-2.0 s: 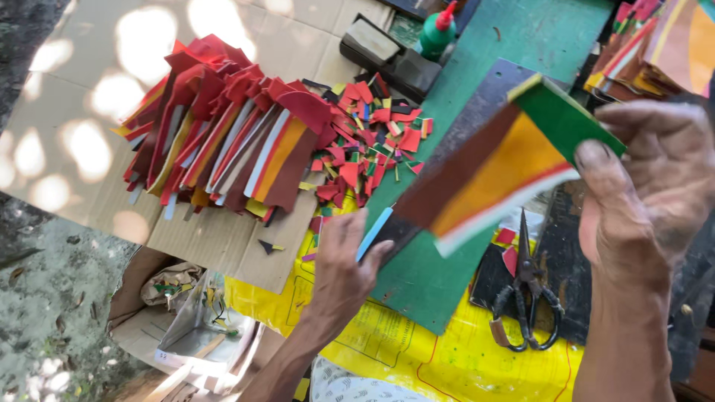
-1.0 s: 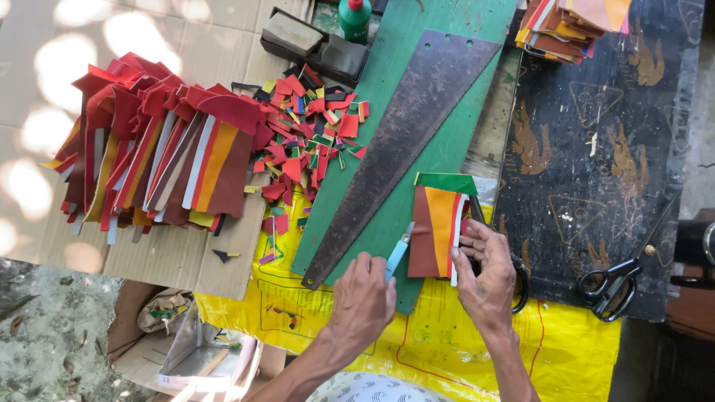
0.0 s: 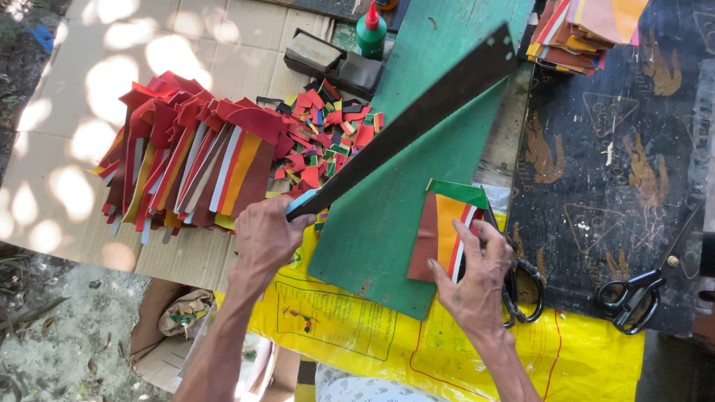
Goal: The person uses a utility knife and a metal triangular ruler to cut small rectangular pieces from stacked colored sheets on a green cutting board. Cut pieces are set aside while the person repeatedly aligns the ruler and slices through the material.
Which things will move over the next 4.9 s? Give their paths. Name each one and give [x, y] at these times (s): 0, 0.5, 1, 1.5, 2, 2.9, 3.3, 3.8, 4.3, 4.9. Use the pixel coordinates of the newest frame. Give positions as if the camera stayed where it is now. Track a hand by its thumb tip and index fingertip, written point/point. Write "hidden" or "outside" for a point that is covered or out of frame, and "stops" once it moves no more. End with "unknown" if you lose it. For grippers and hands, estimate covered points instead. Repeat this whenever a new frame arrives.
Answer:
striped sheet piece with green end: [447, 232] [447, 232] [443, 235] [420, 219] [404, 201] [404, 201] [404, 201] [404, 201] [432, 235] [433, 239]
tapered metal saw blade ruler: [419, 117] [397, 102] [390, 120] [408, 139] [438, 185] [436, 160] [435, 157] [432, 157] [427, 158] [426, 158]
light blue utility knife: [299, 203] [256, 104] [252, 167] [297, 240] [355, 306] [348, 307] stops
left hand: [312, 217]/[293, 214] [282, 138]/[280, 148] [283, 188]/[288, 189] [325, 254]/[331, 253] [376, 309]/[368, 324] [373, 304]/[371, 320] [373, 306]/[367, 331] stops
right hand: [433, 263]/[459, 220] [351, 152]/[393, 121] [430, 293]/[460, 238] [412, 268]/[439, 222] [448, 238]/[465, 208] [424, 182]/[447, 160] [425, 186]/[440, 161] [424, 186]/[439, 162] [424, 255]/[429, 171] [423, 256]/[427, 172]

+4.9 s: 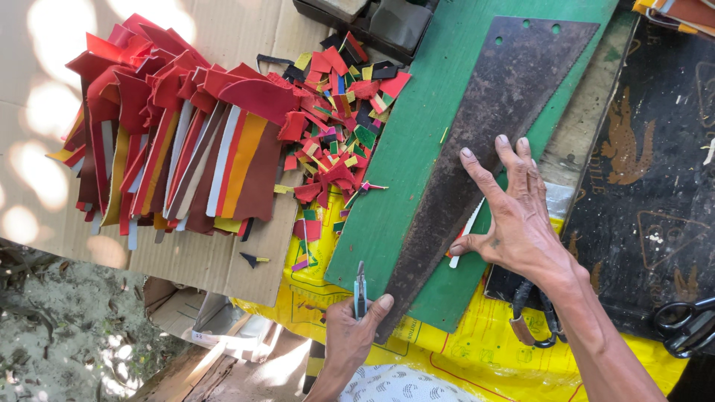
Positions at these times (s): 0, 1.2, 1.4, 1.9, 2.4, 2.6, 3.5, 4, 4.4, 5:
tapered metal saw blade ruler: [471, 154] [476, 153] [472, 157] [477, 153] [483, 146] [482, 146] [483, 140] [487, 136] [485, 140] [481, 143]
light blue utility knife: [361, 295] [357, 293] [358, 290] [402, 201] [424, 169] [439, 160] [444, 152] [440, 160] [446, 149] [442, 154]
left hand: [388, 299]/[379, 321] [386, 298]/[374, 321] [383, 297]/[370, 322] [414, 203]/[409, 183] [433, 173]/[427, 161] [441, 168]/[443, 153] [442, 165]/[442, 162] [434, 180]/[436, 171] [444, 161]/[443, 152] [439, 165]/[442, 159]
right hand: [450, 255]/[464, 156] [431, 223]/[459, 149] [431, 220]/[458, 146] [440, 215]/[463, 141] [445, 211]/[463, 140] [450, 206]/[462, 141] [456, 196]/[460, 139] stops

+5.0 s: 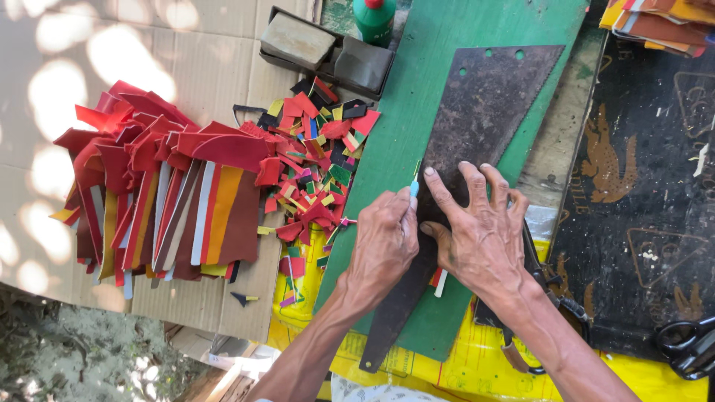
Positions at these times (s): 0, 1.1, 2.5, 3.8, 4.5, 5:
striped sheet piece with green end: [438, 280] [438, 280] [438, 280] [438, 280] [438, 280] [437, 247]
tapered metal saw blade ruler: [452, 175] [451, 171] [451, 171] [444, 181] [413, 160] [372, 168]
light blue utility knife: [413, 190] [411, 183] [410, 191] [386, 151] [269, 309] [194, 280]
left hand: [412, 201]/[414, 194] [408, 194]/[409, 188] [408, 201]/[408, 193] [380, 158]/[377, 151] [305, 315]/[295, 307] [226, 288]/[235, 275]
right hand: [431, 227]/[430, 170] [429, 225]/[427, 169] [431, 222]/[428, 167] [419, 226]/[453, 164] [468, 215]/[481, 181] [478, 246]/[482, 225]

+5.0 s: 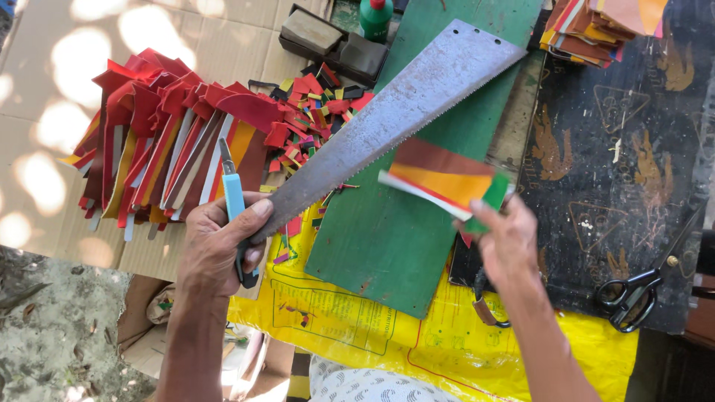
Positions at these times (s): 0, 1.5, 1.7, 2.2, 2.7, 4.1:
striped sheet piece with green end: [445, 186] [401, 173] stops
tapered metal saw blade ruler: [397, 114] [436, 156] stops
light blue utility knife: [234, 197] [342, 301] [342, 299] [341, 298] stops
left hand: [261, 205]/[266, 202] [362, 297]/[363, 299] [360, 297]/[362, 298] [362, 296]/[360, 302] stops
right hand: [476, 203]/[478, 189] [426, 170]/[439, 139] [427, 167]/[441, 136] [427, 169]/[441, 135] [428, 169]/[441, 136] [420, 232]/[438, 135]

